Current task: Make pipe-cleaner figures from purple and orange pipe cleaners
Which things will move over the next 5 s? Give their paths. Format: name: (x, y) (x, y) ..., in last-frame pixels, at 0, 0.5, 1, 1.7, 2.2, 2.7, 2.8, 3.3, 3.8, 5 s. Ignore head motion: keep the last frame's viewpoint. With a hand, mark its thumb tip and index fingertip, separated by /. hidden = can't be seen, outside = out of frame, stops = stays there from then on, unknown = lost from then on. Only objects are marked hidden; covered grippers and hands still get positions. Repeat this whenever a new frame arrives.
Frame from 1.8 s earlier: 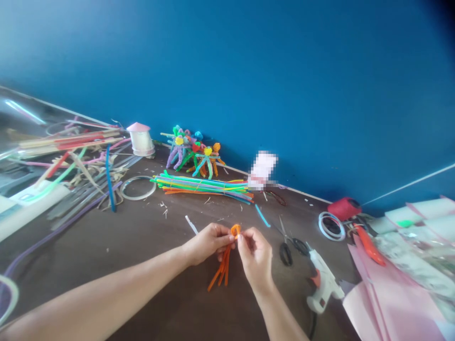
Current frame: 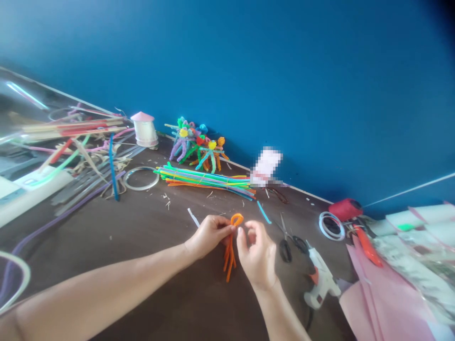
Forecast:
orange pipe-cleaner figure: (230, 242) (231, 245) (232, 240) (233, 247) (232, 250) (231, 242) (232, 243) (232, 247) (231, 238) (233, 232)
left hand: (238, 227)/(235, 234) (238, 228)/(236, 234) (238, 224)/(234, 232) (241, 234)/(236, 244) (242, 237)/(237, 247) (238, 227)/(237, 234) (239, 228)/(237, 236) (240, 232)/(238, 242) (233, 221)/(234, 228) (237, 221)/(237, 229)
right hand: (243, 231)/(244, 229) (238, 230)/(235, 232) (246, 228)/(248, 222) (243, 227)/(239, 218) (244, 230)/(239, 231) (244, 225)/(244, 222) (243, 225)/(242, 226) (241, 229)/(241, 234) (235, 232)/(237, 238) (230, 234)/(224, 245)

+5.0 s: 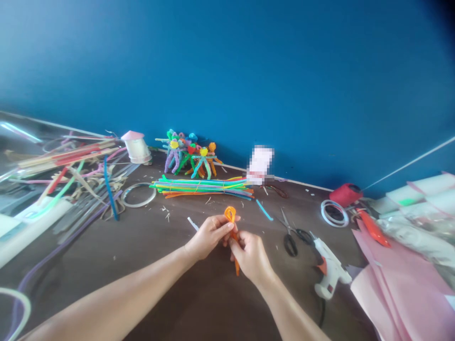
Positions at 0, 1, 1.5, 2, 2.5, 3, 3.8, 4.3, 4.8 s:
orange pipe-cleaner figure: (233, 234) (230, 234) (231, 240) (231, 242) (230, 242) (231, 248) (226, 255) (228, 244) (229, 249)
left hand: (235, 223)/(237, 231) (229, 219)/(235, 223) (232, 225)/(243, 229) (234, 230)/(246, 230) (234, 228)/(238, 236) (239, 234)/(242, 247) (240, 242)/(243, 257) (238, 230)/(240, 241) (241, 234)/(238, 250)
right hand: (231, 237)/(227, 248) (235, 232)/(230, 238) (236, 231)/(233, 234) (235, 237)/(234, 241) (234, 236)/(237, 243) (241, 229)/(241, 233) (243, 231)/(243, 241) (247, 226)/(244, 232) (242, 231)/(239, 234)

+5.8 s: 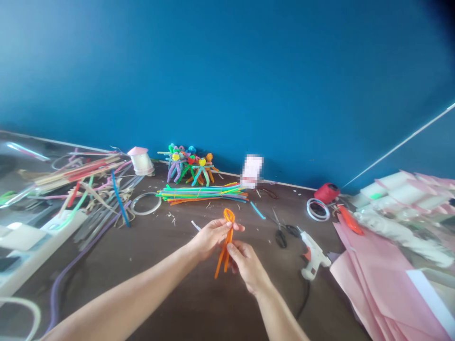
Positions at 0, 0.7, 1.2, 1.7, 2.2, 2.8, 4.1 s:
orange pipe-cleaner figure: (228, 238) (226, 240) (207, 247) (210, 249) (211, 255) (213, 251) (217, 253)
left hand: (232, 223)/(236, 230) (226, 232)/(225, 236) (214, 232)/(215, 239) (220, 233)/(221, 242) (222, 239)/(223, 247) (224, 235)/(225, 243) (229, 244)/(227, 256)
right hand: (228, 243)/(221, 253) (227, 256)/(223, 265) (296, 241)/(295, 243) (298, 244)/(295, 243) (296, 243)/(294, 241) (271, 249)/(269, 251) (236, 240)/(234, 239)

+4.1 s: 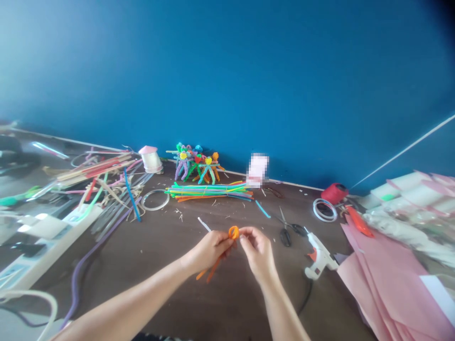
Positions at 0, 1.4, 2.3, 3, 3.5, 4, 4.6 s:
orange pipe-cleaner figure: (223, 248) (225, 253) (230, 243) (232, 261) stops
left hand: (235, 239)/(232, 252) (237, 246)/(234, 258) (229, 245)/(232, 248) (242, 262)/(242, 280) (243, 263)/(242, 281) (243, 259)/(242, 277) (243, 257)/(241, 272)
right hand: (242, 236)/(239, 235) (247, 242)/(243, 232) (246, 254)/(244, 246) (247, 255)/(239, 250) (251, 256)/(245, 254) (251, 251)/(246, 248) (250, 249)/(244, 245)

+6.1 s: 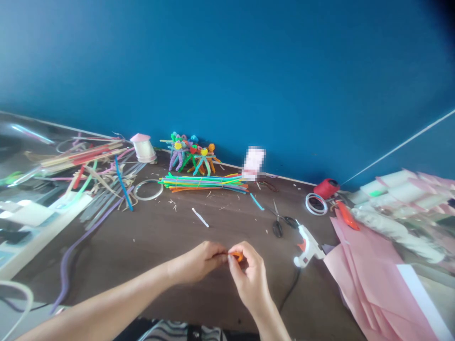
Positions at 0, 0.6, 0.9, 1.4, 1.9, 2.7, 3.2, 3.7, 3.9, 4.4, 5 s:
orange pipe-cleaner figure: (232, 255) (228, 248) (224, 252) (228, 252) (208, 237) (213, 233) (219, 234) stops
short thin wire: hidden hidden hidden hidden hidden (236, 215) (233, 234) (233, 237) (233, 238) hidden hidden
left hand: (229, 256)/(226, 267) (227, 245)/(223, 259) (230, 248)/(224, 260) (227, 257)/(221, 266) (219, 225)/(215, 227) (223, 223)/(220, 225) (230, 228)/(226, 233) (229, 229)/(225, 231) (231, 228)/(227, 227) (226, 226)/(224, 225) (228, 225)/(224, 224)
right hand: (233, 257)/(229, 259) (232, 254)/(224, 246) (230, 257)/(224, 248) (230, 259)/(225, 258) (247, 231)/(245, 231) (240, 230)/(240, 229) (234, 233)/(231, 232) (235, 234)/(232, 233) (235, 234)/(231, 232) (238, 230)/(231, 230) (233, 232)/(229, 229)

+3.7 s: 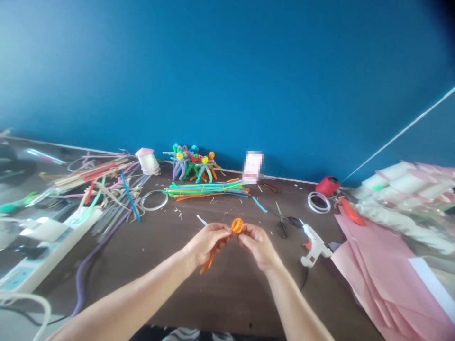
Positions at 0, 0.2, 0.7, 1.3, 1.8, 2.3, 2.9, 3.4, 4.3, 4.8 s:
orange pipe-cleaner figure: (225, 239) (225, 238) (225, 236) (224, 236) (224, 235) (225, 234) (224, 234) (231, 225) (230, 243) (223, 230)
short thin wire: (237, 240) (238, 240) hidden hidden hidden hidden hidden (233, 233) (233, 227) (233, 224)
left hand: (233, 232)/(230, 234) (234, 230)/(231, 230) (231, 229)/(228, 228) (232, 228)/(228, 227) (231, 226)/(228, 226) (232, 226)/(229, 226) (232, 225)/(228, 226) (230, 225)/(230, 227) (235, 242)/(230, 245) (228, 219)/(224, 223)
right hand: (239, 236)/(236, 235) (239, 236)/(235, 234) (242, 232)/(235, 232) (237, 234)/(233, 232) (237, 232)/(232, 232) (237, 232)/(231, 230) (236, 232)/(232, 236) (242, 236)/(238, 236) (239, 232)/(242, 234) (236, 226)/(237, 232)

